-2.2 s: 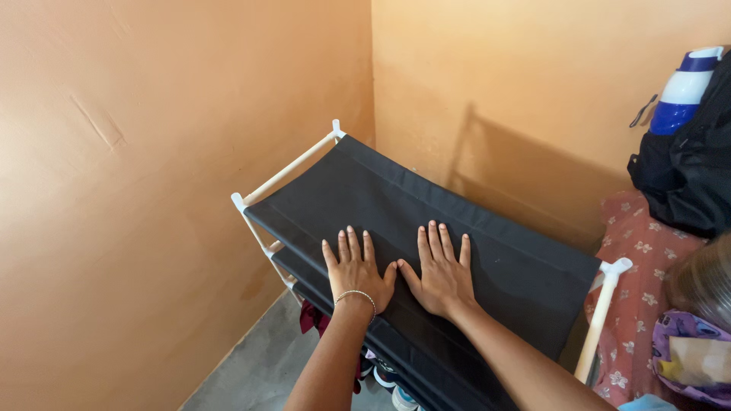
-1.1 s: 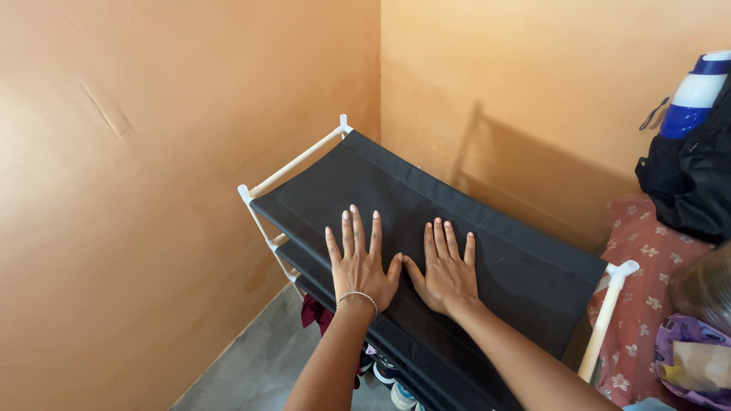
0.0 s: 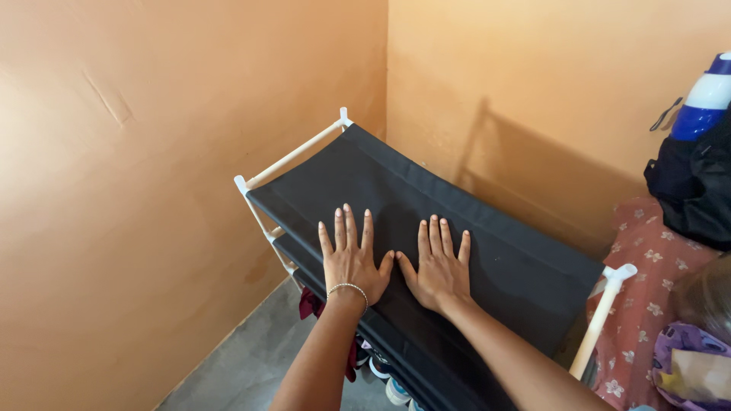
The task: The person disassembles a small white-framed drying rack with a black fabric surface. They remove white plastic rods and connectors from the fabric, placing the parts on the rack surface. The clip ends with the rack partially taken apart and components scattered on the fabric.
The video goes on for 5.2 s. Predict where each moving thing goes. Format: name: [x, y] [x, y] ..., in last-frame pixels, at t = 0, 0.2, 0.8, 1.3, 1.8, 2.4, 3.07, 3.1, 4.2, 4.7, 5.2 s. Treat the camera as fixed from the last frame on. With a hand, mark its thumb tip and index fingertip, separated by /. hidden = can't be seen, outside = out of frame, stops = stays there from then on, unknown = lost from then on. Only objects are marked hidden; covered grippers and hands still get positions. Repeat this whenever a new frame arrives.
white-framed rack with black fabric shelf: [419, 251] [419, 251] [419, 251] [419, 251] [419, 251] [424, 235] [428, 240] [428, 240] [430, 249] [427, 243] [425, 251]
left hand: [392, 252]/[364, 210] [390, 252]/[362, 210] [358, 243]/[328, 210] [277, 213]/[263, 180] [264, 204]/[263, 190] [270, 205]/[266, 206] [272, 209]/[267, 212] [272, 210]/[267, 213] [282, 209]/[276, 214] [283, 199]/[280, 209] [293, 216]/[290, 209]
right hand: [399, 255]/[427, 220] [398, 254]/[426, 219] [389, 254]/[414, 218] [333, 210]/[357, 172] [274, 168]/[284, 147] [255, 183]/[262, 186] [260, 193]/[258, 188] [261, 194]/[259, 189] [258, 192]/[263, 193] stops

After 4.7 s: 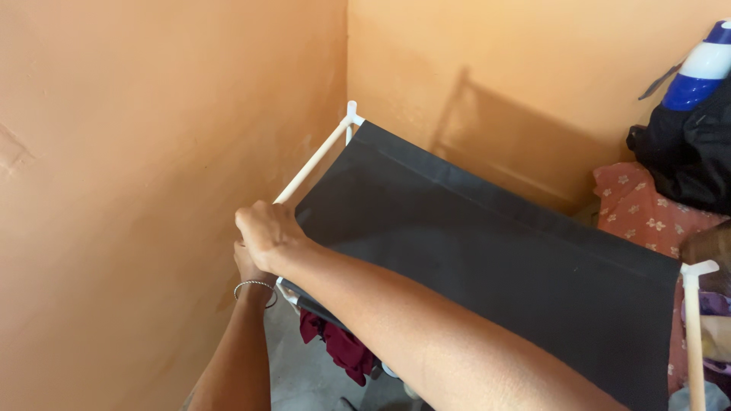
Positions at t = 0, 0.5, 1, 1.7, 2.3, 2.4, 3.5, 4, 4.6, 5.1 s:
white-framed rack with black fabric shelf: [460, 251] [462, 262] [469, 267] [466, 273] [488, 286] [488, 286] [444, 251] [459, 260] [477, 271] [471, 251]
left hand: [273, 228]/[269, 240] [292, 249]/[285, 240] [282, 241]/[275, 253] [286, 258]/[274, 261] [268, 259]/[219, 223] [284, 246]/[235, 208] [347, 152]/[331, 155] [341, 158]/[340, 160] [318, 191]/[304, 204] [248, 251]/[258, 243]
right hand: [255, 234]/[259, 232] [255, 242]/[261, 241] [262, 245]/[267, 244] [296, 254]/[288, 214] [460, 261]/[451, 213] [469, 262]/[459, 212] [360, 116]/[372, 112] [342, 132]/[366, 105] [335, 142]/[358, 122] [258, 221]/[275, 220]

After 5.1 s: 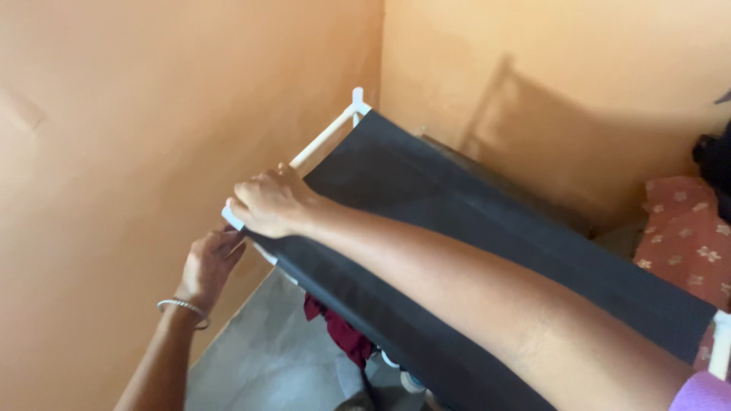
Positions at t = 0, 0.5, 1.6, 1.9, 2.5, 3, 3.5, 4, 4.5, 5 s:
white-framed rack with black fabric shelf: [451, 257] [455, 260] [443, 264] [448, 264] [450, 264] [455, 261] [448, 263] [447, 275] [447, 275] [430, 253]
left hand: [223, 230]/[237, 223] [246, 236]/[244, 218] [254, 256]/[250, 236] [254, 248]/[254, 238] [271, 231]/[265, 229] [253, 230]/[257, 243] [240, 227]/[227, 213] [194, 217]/[208, 186] [281, 131]/[283, 122] [330, 125]/[334, 113]
right hand: [228, 203]/[250, 202] [247, 244]/[240, 216] [247, 254]/[242, 234] [239, 246]/[244, 226] [233, 233]/[237, 232] [227, 224]/[224, 217] [222, 235]/[205, 190] [326, 221]/[327, 156] [373, 159]/[376, 112] [364, 99]/[379, 92]

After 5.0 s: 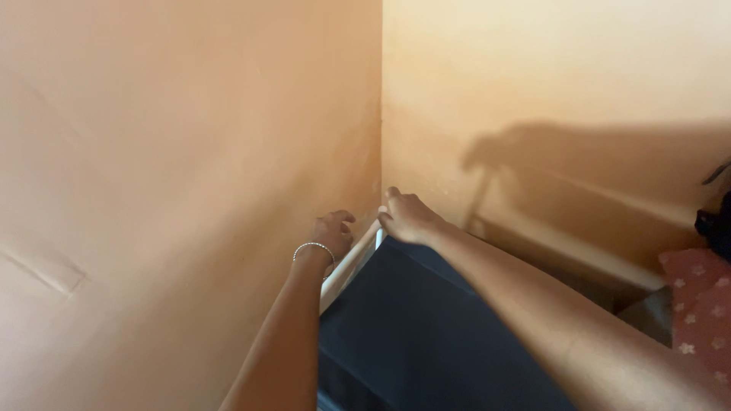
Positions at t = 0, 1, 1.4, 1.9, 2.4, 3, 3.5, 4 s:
white-framed rack with black fabric shelf: [457, 360] [504, 392] [506, 408] [510, 410] outside outside stops
left hand: [349, 235]/[351, 221] [393, 236]/[394, 235] [392, 253]/[392, 253] [387, 241]/[386, 239] [364, 241]/[363, 255] [411, 283]/[389, 257] outside/[504, 365] outside
right hand: [381, 212]/[393, 203] [370, 227]/[385, 213] [367, 234]/[379, 228] [364, 229]/[389, 215] [380, 229]/[384, 226] [505, 311]/[503, 276] [585, 380]/[572, 336] outside

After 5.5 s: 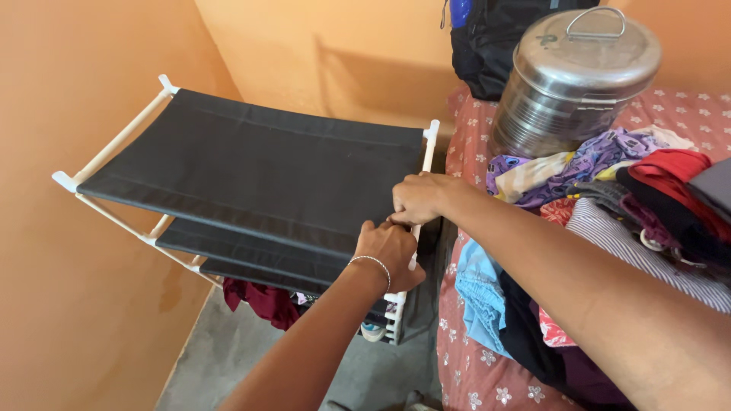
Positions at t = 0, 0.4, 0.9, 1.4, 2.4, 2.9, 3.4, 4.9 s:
white-framed rack with black fabric shelf: [268, 171] [256, 160] [260, 167] [253, 164] [254, 180] [265, 182] [277, 175] [282, 184]
left hand: [419, 268]/[404, 246] [406, 247]/[391, 224] [419, 272]/[395, 255] [438, 234]/[403, 223] [437, 172]/[429, 139] [443, 179]/[434, 157] [457, 171]/[435, 153] [453, 170]/[443, 155]
right hand: [398, 219]/[417, 217] [397, 195]/[410, 193] [415, 191]/[421, 189] [425, 167]/[434, 161] [444, 166]/[446, 156] [446, 149]/[448, 155] [454, 177]/[454, 172] [429, 200]/[426, 191]

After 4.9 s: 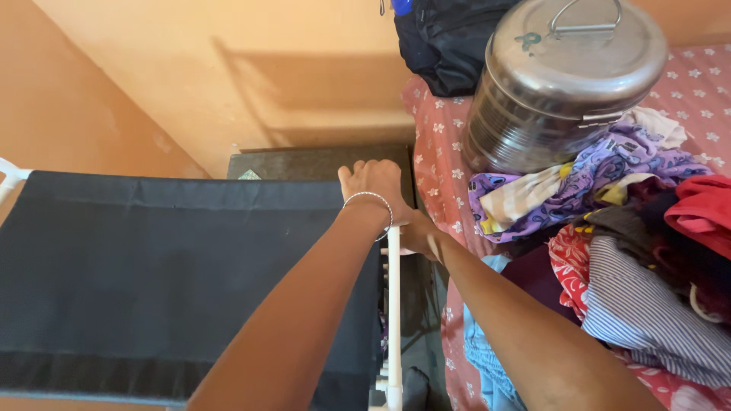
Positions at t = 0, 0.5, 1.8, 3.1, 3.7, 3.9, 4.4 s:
white-framed rack with black fabric shelf: [177, 283] [179, 284] [196, 298] [191, 301] [189, 302] [191, 292] [194, 300]
left hand: [404, 219]/[389, 197] [405, 220]/[391, 197] [393, 201]/[384, 190] [406, 203]/[398, 196] [404, 207]/[399, 197] [416, 209]/[400, 194] [430, 220]/[406, 204]
right hand: [384, 238]/[380, 224] [387, 240]/[383, 228] [388, 242]/[384, 229] [385, 222]/[389, 227] [386, 216]/[392, 221] [384, 212]/[391, 218] [390, 225]/[397, 225]

